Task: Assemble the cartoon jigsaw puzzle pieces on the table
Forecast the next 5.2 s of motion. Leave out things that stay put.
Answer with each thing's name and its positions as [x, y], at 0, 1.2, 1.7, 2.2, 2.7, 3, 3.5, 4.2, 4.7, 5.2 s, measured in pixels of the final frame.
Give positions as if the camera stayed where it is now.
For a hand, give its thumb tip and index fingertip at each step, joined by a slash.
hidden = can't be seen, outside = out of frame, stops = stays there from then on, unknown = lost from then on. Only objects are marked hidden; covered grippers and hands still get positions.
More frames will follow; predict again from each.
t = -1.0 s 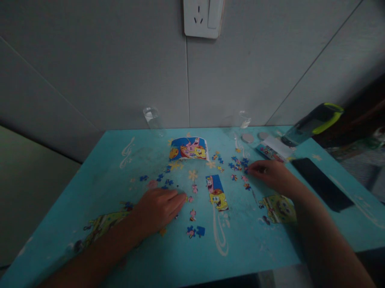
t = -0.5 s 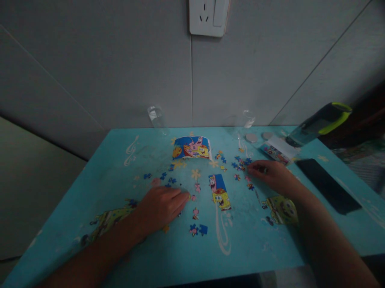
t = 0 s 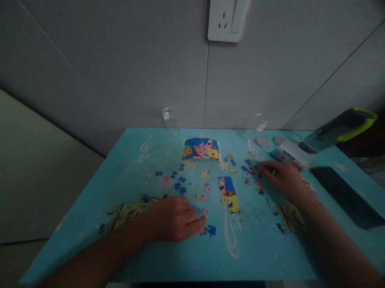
left hand: [198, 224]/[204, 220] [176, 175]/[180, 171] [173, 172]/[173, 174] [175, 172]/[172, 176] [181, 176]/[183, 170] [181, 176]/[183, 172] [193, 190]/[192, 185] [183, 177]/[185, 172] [192, 191]/[196, 183] [197, 200]/[204, 192]
right hand: [261, 168]/[258, 166] [259, 169]/[258, 166] [259, 168]/[258, 166] [258, 167]/[257, 166] [258, 168]/[257, 166] [258, 168]/[257, 166] [258, 168]/[256, 165] [258, 168]/[257, 165] [259, 167]/[256, 165] [270, 164]/[265, 162]

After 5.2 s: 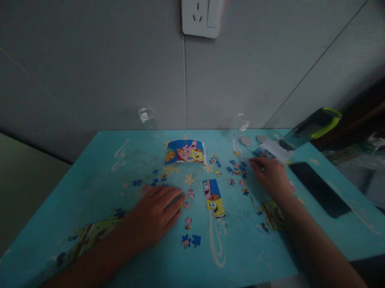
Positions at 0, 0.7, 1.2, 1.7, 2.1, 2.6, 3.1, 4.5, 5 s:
yellow and blue puzzle piece: [218, 173] [218, 173] [218, 173] [217, 172] [213, 194] [213, 199] [221, 195] [218, 200] [215, 201]
left hand: [180, 209]/[188, 198] [179, 210]/[187, 201] [181, 210]/[189, 201] [181, 210]/[190, 198] [184, 213]/[194, 201] [202, 232]/[211, 220] [206, 236]/[216, 220] [203, 233]/[216, 223] [204, 232]/[216, 223]
right hand: [253, 163]/[249, 161] [253, 163]/[247, 160] [228, 175]/[223, 171] [221, 176]/[218, 173] [219, 194]/[214, 190] [219, 202]/[227, 213] [222, 194]/[228, 204] [221, 204]/[213, 199] [221, 204]/[213, 200]

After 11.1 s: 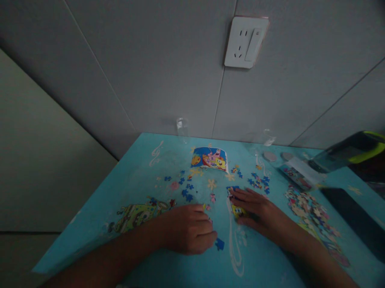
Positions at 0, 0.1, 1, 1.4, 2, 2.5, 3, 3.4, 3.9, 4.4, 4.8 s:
curled cartoon reference picture: [209, 158] [209, 158] [209, 158] [209, 158] [209, 158] [209, 158] [209, 159] [210, 171] stops
left hand: [212, 240]/[213, 237] [212, 241]/[212, 238] [202, 215]/[206, 211] [199, 198]/[197, 199] [202, 203]/[197, 204] [201, 203]/[198, 204] [203, 190]/[207, 176] [200, 191]/[204, 181] [199, 195]/[205, 184] [199, 201]/[204, 198] [204, 208]/[203, 207]
right hand: [239, 222]/[228, 200] [239, 220]/[229, 200] [243, 205]/[233, 197] [248, 199]/[240, 195] [230, 198]/[224, 192] [213, 200]/[211, 193] [217, 199]/[215, 199] [219, 197]/[214, 197] [223, 197]/[217, 196] stops

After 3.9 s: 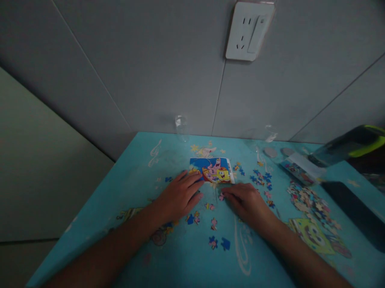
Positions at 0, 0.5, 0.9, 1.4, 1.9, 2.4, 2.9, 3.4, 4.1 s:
pink and yellow puzzle piece: [210, 206] [210, 206] [210, 206] [211, 209] [217, 211] [230, 196] [234, 194] [231, 199] [231, 204]
left hand: [202, 196]/[207, 183] [202, 202]/[207, 198] [208, 209]/[207, 208] [211, 212]/[208, 210] [209, 207]/[210, 207] [214, 212]/[225, 204] [214, 216]/[223, 209] [214, 216]/[222, 211] [214, 214]/[219, 212]
right hand: [226, 196]/[220, 196] [230, 194]/[222, 192] [229, 196]/[222, 194] [217, 211]/[213, 209] [221, 210]/[219, 212] [235, 197]/[231, 198] [238, 198]/[231, 191] [234, 203]/[230, 197] [234, 202]/[233, 204]

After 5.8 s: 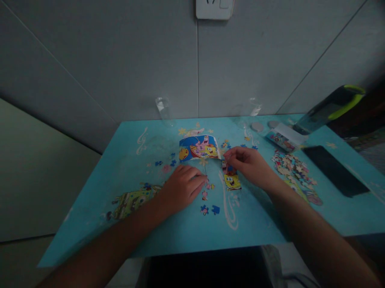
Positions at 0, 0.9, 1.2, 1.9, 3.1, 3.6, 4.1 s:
blue and pink puzzle piece: hidden [190, 191] [190, 191] [190, 191] [192, 191] [192, 191] [224, 189]
left hand: [204, 183]/[207, 180] [169, 156]/[174, 151] [172, 157]/[176, 152] [189, 191]/[195, 190] [194, 195]/[190, 189] [194, 191]/[192, 190] [226, 190]/[225, 190]
right hand: [226, 158]/[224, 158] [225, 157]/[225, 158] [224, 159]/[224, 160] [225, 159]/[224, 160] [223, 162]/[222, 164] stops

